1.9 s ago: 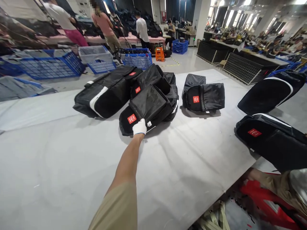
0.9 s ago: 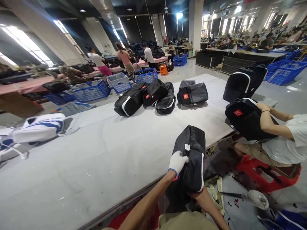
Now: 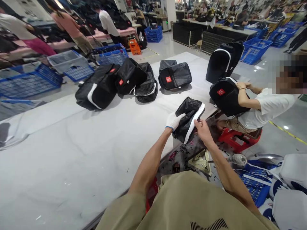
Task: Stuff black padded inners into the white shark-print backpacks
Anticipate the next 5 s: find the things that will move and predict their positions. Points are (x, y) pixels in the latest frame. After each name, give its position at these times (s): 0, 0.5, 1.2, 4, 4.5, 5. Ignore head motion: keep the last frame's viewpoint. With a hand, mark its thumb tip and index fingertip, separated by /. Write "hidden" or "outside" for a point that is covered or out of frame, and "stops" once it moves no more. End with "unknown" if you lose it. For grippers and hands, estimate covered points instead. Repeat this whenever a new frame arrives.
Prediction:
inside-out backpack, black lining with white New York exterior: (188, 119) (191, 117) (186, 116) (176, 137) (179, 132) (176, 133)
left hand: (185, 114)/(184, 112) (190, 108)/(189, 105) (184, 105)/(180, 103) (163, 117)/(161, 118) (166, 118)/(165, 119) (161, 110)/(160, 112)
right hand: (194, 120)/(196, 122) (190, 129)/(195, 133) (188, 134)/(190, 134) (206, 143)/(200, 148) (199, 135)/(195, 138) unknown

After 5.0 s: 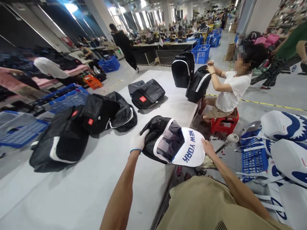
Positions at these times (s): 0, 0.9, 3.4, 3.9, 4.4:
inside-out backpack, black lining with white New York exterior: (173, 142) (205, 158) (218, 145) (223, 151) (233, 158)
left hand: (149, 128)/(148, 131) (203, 129)/(198, 132) (209, 129)/(203, 130) (208, 138)/(203, 141) (214, 150)/(213, 155)

